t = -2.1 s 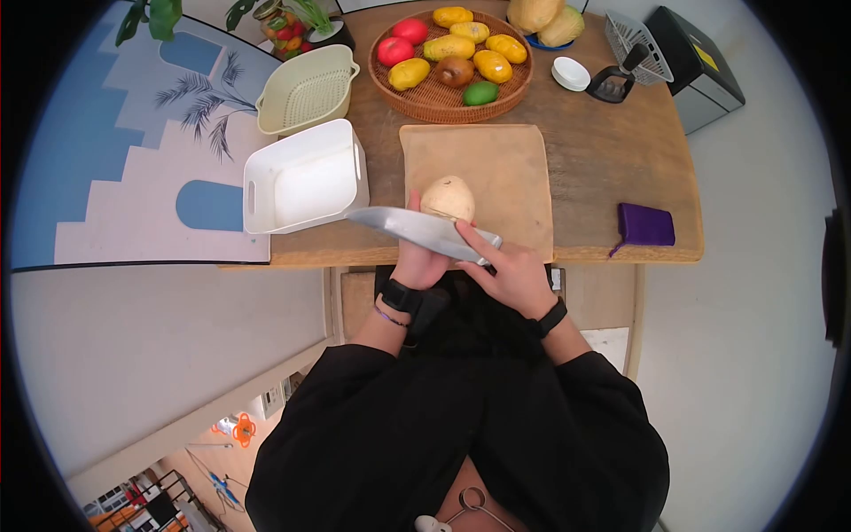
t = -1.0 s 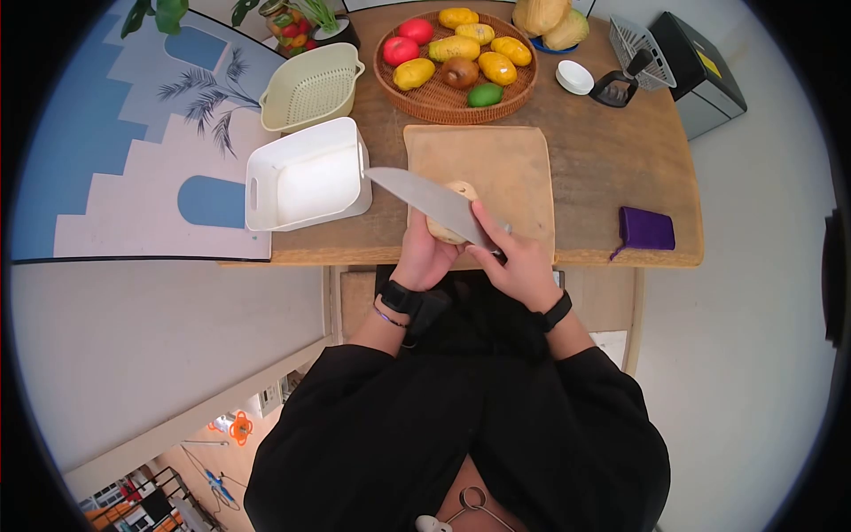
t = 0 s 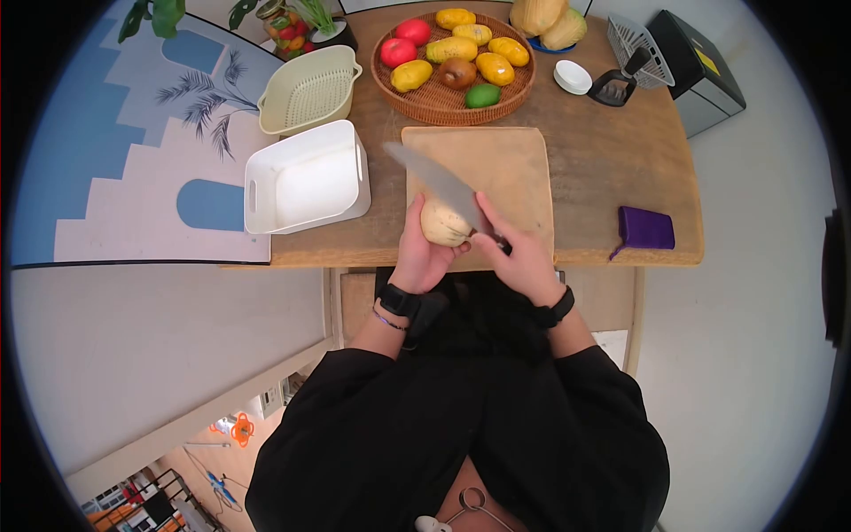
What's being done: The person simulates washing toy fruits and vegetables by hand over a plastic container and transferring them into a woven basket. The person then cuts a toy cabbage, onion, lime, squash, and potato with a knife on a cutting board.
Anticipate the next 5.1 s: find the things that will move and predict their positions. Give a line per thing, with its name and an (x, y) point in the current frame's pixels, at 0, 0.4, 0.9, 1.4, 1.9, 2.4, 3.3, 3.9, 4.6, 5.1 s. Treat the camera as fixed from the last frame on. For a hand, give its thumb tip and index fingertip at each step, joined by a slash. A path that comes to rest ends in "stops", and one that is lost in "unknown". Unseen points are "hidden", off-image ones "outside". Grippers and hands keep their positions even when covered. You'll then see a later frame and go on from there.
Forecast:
large kitchen knife: (449, 190) (437, 217) (466, 177) (427, 238) (466, 181) (436, 219) (460, 180) (432, 224) (433, 232) (442, 209)
right hand: (476, 242)/(478, 196) (479, 252)/(478, 205) (487, 226)/(493, 184) (473, 269)/(460, 226) (489, 233)/(490, 196) (475, 259)/(471, 212) (486, 231)/(484, 189) (475, 261)/(468, 217) (476, 265)/(466, 223) (481, 252)/(478, 207)

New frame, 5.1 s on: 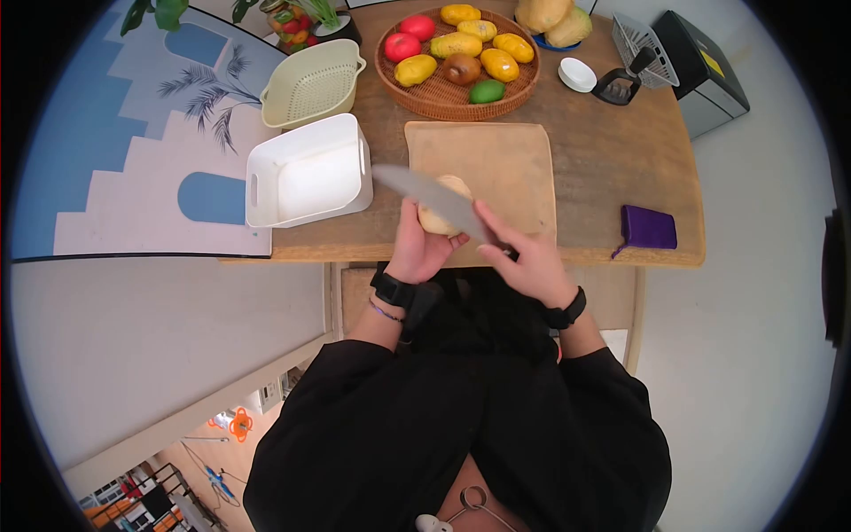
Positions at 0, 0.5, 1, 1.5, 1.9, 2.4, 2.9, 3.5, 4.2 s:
large kitchen knife: (445, 203) (474, 177) (435, 231) (470, 174) (431, 224) (472, 175) (439, 206) (450, 188) (536, 166)
pale cream toy onion: (445, 205) (450, 211) (449, 197) (445, 212) (449, 198) (450, 212) (444, 205) (445, 211) (292, 81)
left hand: (413, 187)/(456, 188) (417, 193)/(454, 191) (415, 184)/(463, 184) (418, 189)/(460, 193) (414, 188)/(456, 187) (419, 193)/(458, 192) (408, 188)/(452, 188) (412, 189)/(447, 184) (302, 79)/(289, 65)
right hand: (484, 248)/(481, 202) (495, 229)/(500, 187) (473, 264)/(468, 220) (485, 227)/(493, 183) (476, 260)/(471, 212) (491, 222)/(492, 186) (473, 249)/(474, 203) (482, 242)/(479, 199) (537, 224)/(544, 193)

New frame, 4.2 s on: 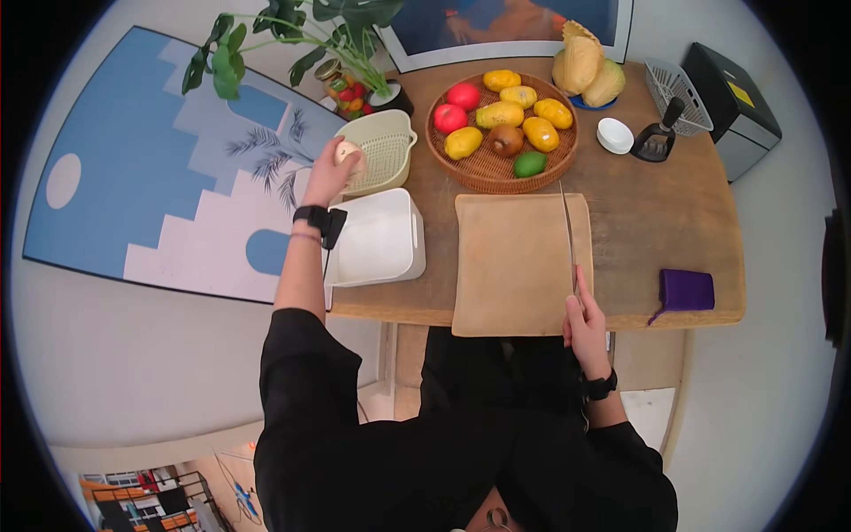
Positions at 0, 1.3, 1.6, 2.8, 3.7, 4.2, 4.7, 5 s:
large kitchen knife: (570, 243) (565, 235) (545, 241) (551, 275) (617, 295) stops
pale cream toy onion: (348, 156) (347, 147) (380, 243) (338, 235) (352, 230) (346, 162) (357, 145) (370, 140)
left hand: (357, 155)/(345, 140) (363, 160)/(348, 130) (390, 251)/(378, 233) (380, 240)/(366, 224) (361, 239)/(346, 216) (356, 167)/(337, 150) (360, 147)/(351, 135) (367, 135)/(359, 121)
right hand: (569, 300)/(578, 268) (564, 295)/(573, 263) (550, 303)/(556, 269) (553, 334)/(561, 298) (609, 335)/(630, 311) stops

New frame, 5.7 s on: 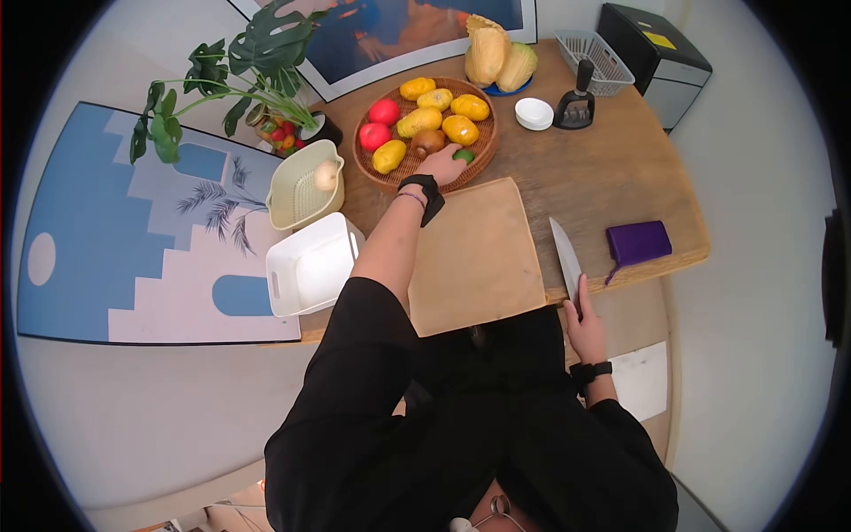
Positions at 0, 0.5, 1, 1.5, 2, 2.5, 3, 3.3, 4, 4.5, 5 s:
large kitchen knife: (569, 263) (570, 262) (572, 267) (496, 270) (488, 268) (481, 266) (479, 264) (472, 272) (468, 274) (460, 285) (469, 268)
green toy lime: (463, 157) (445, 199) (452, 263) (468, 268) stops
left hand: (465, 162)/(459, 147) (461, 207)/(443, 189) (464, 273)/(450, 246) (474, 285)/(461, 249) (471, 286)/(457, 251) (468, 286)/(453, 252) (465, 284)/(450, 250) (465, 286)/(453, 255) (456, 284)/(451, 263) (439, 282)/(437, 273) (428, 283)/(422, 269)
right hand: (568, 304)/(586, 275) (568, 303)/(586, 274) (567, 303)/(585, 272) (497, 313)/(503, 286) (487, 313)/(490, 294) (484, 310)/(488, 288) (479, 307)/(486, 278) (472, 312)/(479, 279) (469, 321)/(475, 280) (463, 328)/(465, 288) (471, 321)/(475, 282)

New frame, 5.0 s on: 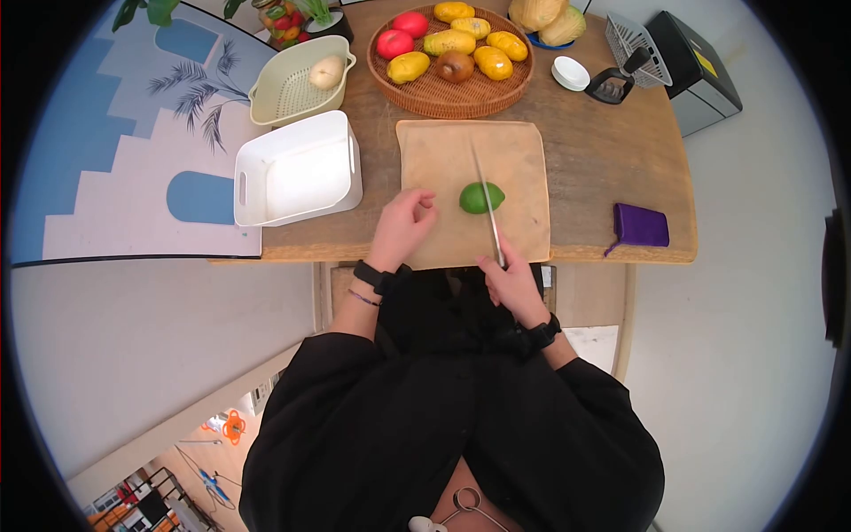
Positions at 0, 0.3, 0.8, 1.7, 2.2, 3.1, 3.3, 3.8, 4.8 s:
large kitchen knife: (488, 202) (505, 187) (501, 197) (469, 216) (464, 215) (463, 215) (463, 215) (464, 215) (494, 214)
green toy lime: (481, 198) (481, 198) (476, 192) (465, 193) (450, 190) (451, 190) (450, 190) (450, 191) (458, 194)
left hand: (435, 209)/(430, 193) (474, 219)/(464, 182) (482, 207)/(479, 172) (427, 185)/(468, 168) (429, 184)/(451, 164) (423, 179)/(452, 163) (423, 178)/(452, 161) (437, 188)/(453, 167) (447, 179)/(469, 184)
right hand: (480, 260)/(488, 219) (495, 241)/(508, 200) (489, 258)/(489, 233) (501, 279)/(505, 215) (517, 278)/(511, 220) (510, 278)/(508, 220) (509, 277)/(507, 219) (500, 275)/(504, 218) (499, 271)/(501, 220)

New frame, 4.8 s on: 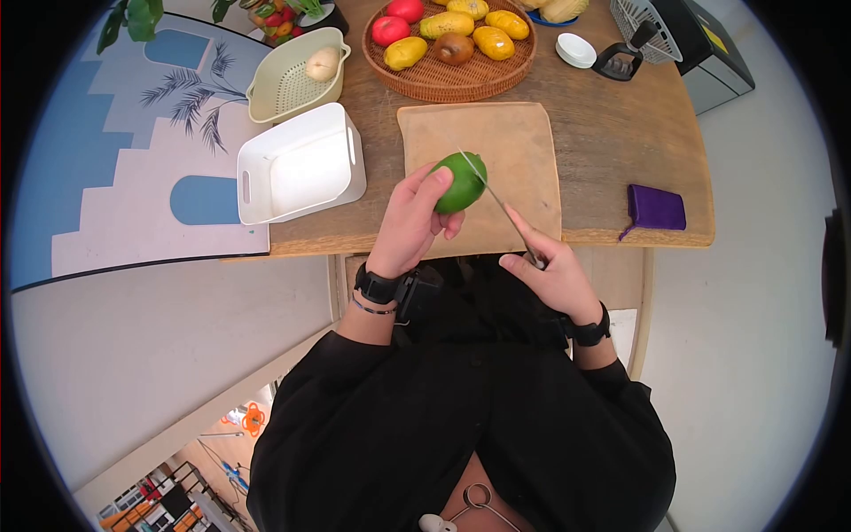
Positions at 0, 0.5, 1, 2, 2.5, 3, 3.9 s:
large kitchen knife: (497, 201) (481, 185) (485, 176) (509, 173) (505, 185) (593, 183) (597, 211)
green toy lime: (457, 182) (454, 184) (449, 172) (363, 140) (280, 94) (308, 61) (308, 61)
left hand: (443, 168)/(468, 171) (441, 167)/(469, 173) (432, 162)/(458, 155) (362, 124)/(366, 126) (276, 77)/(267, 86) (420, 67)/(402, 42) (417, 63)/(409, 44)
right hand: (504, 262)/(505, 207) (523, 245)/(518, 193) (518, 239)/(521, 189) (526, 233)/(533, 186) (525, 243)/(533, 196) (595, 237)/(610, 200) (595, 262)/(610, 226)

